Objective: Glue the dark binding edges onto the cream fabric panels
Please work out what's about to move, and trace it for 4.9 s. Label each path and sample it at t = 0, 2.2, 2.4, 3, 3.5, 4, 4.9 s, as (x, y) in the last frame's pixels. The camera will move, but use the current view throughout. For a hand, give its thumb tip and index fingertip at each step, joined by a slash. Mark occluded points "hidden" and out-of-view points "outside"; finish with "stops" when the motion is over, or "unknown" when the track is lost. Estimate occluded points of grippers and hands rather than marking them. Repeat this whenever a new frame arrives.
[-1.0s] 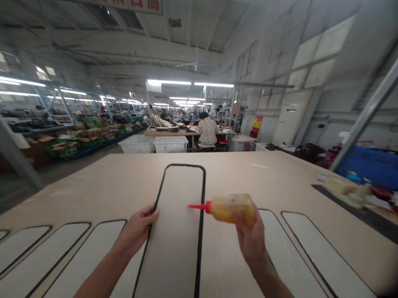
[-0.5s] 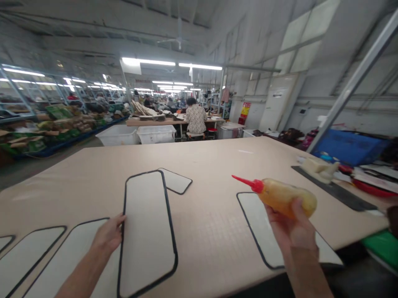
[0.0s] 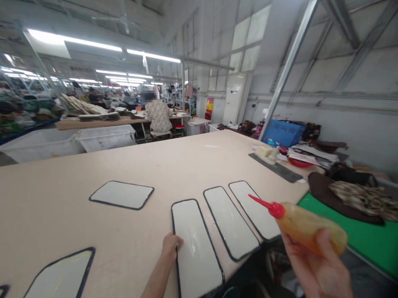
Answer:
glue squeeze bottle with red nozzle: (307, 228) (229, 212) (226, 217) (249, 230) (261, 230) (267, 228) (258, 218)
cream panel with dark binding: (196, 247) (201, 239) (201, 239) (201, 239) (201, 239) (201, 239) (195, 248)
cream panel with dark binding: (122, 195) (141, 225) (145, 251) (152, 272) (157, 274) (156, 279) (161, 273)
left hand: (181, 227)/(182, 229) (138, 267)/(152, 232) outside/(157, 258) outside/(166, 284) outside/(171, 293) (203, 285)/(204, 256) outside/(156, 282)
right hand: (318, 224)/(313, 213) (235, 208)/(231, 200) (235, 209)/(228, 204) (261, 224)/(250, 212) (280, 226)/(261, 210) (286, 222)/(266, 207) (268, 213)/(261, 199)

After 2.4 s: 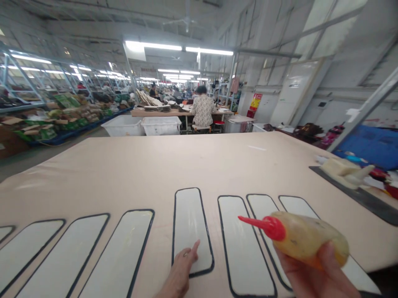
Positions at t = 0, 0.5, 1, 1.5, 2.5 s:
glue squeeze bottle with red nozzle: (306, 238) (363, 274) (393, 285) outside (370, 262)
cream panel with dark binding: (243, 244) (243, 244) (243, 244) (246, 244) (257, 254)
cream panel with dark binding: (192, 230) (196, 252) (200, 256) (199, 259) (203, 256)
left hand: (187, 273)/(199, 241) outside/(206, 268) outside/(210, 279) (245, 291)/(246, 262) outside/(198, 262)
right hand: (327, 235)/(308, 223) outside/(358, 248) outside/(384, 254) outside/(388, 252) outside/(377, 237)

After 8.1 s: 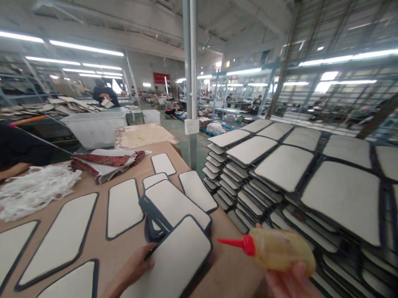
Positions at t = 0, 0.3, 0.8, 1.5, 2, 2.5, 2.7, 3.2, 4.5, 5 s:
glue squeeze bottle with red nozzle: (279, 250) (301, 267) outside outside outside outside outside hidden outside outside
cream panel with dark binding: (174, 265) (186, 270) (207, 278) outside outside outside outside outside hidden (210, 255)
left hand: (152, 259)/(159, 247) (178, 247)/(175, 241) (220, 245)/(216, 248) (290, 270)/(262, 264) (290, 276)/(257, 273) unknown
right hand: (302, 255)/(280, 239) (323, 277)/(310, 260) outside unknown

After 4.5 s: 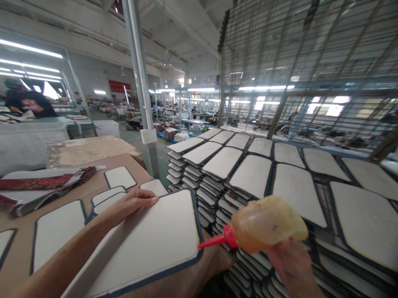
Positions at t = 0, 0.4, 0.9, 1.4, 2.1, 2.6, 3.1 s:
glue squeeze bottle with red nozzle: (266, 224) (263, 213) (247, 202) (233, 204) (223, 214) (228, 225) (231, 234)
cream panel with dark binding: hidden (155, 235) (157, 232) (149, 237) (140, 243) (145, 239) hidden
right hand: (281, 236)/(262, 209) (274, 222)/(275, 200) (257, 207)/(258, 191) (241, 207)/(242, 197) (232, 218)/(234, 199) (237, 232)/(235, 211) (242, 245)/(239, 217)

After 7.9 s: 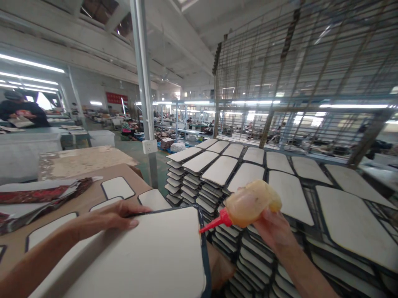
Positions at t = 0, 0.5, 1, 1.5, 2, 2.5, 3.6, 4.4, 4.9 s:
glue squeeze bottle with red nozzle: (251, 204) (263, 215) (264, 220) (261, 217) (257, 217) (250, 220) (237, 231) (235, 241) (236, 232)
cream panel with dark binding: (131, 261) (128, 269) (127, 267) (138, 249) (153, 241) (160, 242) (150, 254) (156, 246) (158, 238)
left hand: (143, 221)/(157, 213) (141, 225)/(156, 217) (139, 222)/(156, 214) (136, 218)/(145, 208) (144, 222)/(152, 213) (151, 222)/(157, 211) (150, 220)/(153, 209) (155, 209)/(155, 203) (157, 205)/(157, 199)
right hand: (264, 206)/(252, 185) (281, 219)/(260, 192) (282, 226)/(262, 198) (274, 223)/(270, 200) (265, 223)/(271, 209) (255, 223)/(262, 207) (244, 238)/(247, 214) (241, 251)/(242, 223) unknown

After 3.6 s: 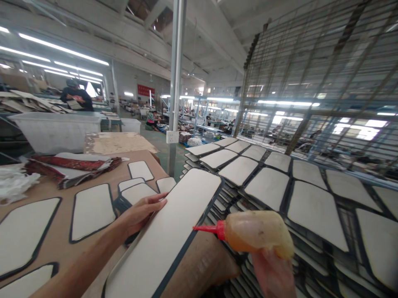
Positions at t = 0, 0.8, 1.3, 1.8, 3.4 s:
glue squeeze bottle with red nozzle: (256, 233) (252, 242) (255, 233) (257, 225) (304, 235)
cream panel with dark binding: (168, 232) (173, 226) (175, 220) (175, 221) (219, 246)
left hand: (171, 202)/(173, 193) (176, 194)/(175, 188) (177, 190)/(176, 185) (178, 190)/(173, 184) (218, 223)/(206, 203)
right hand: (264, 241)/(269, 219) (258, 254)/(261, 226) unknown

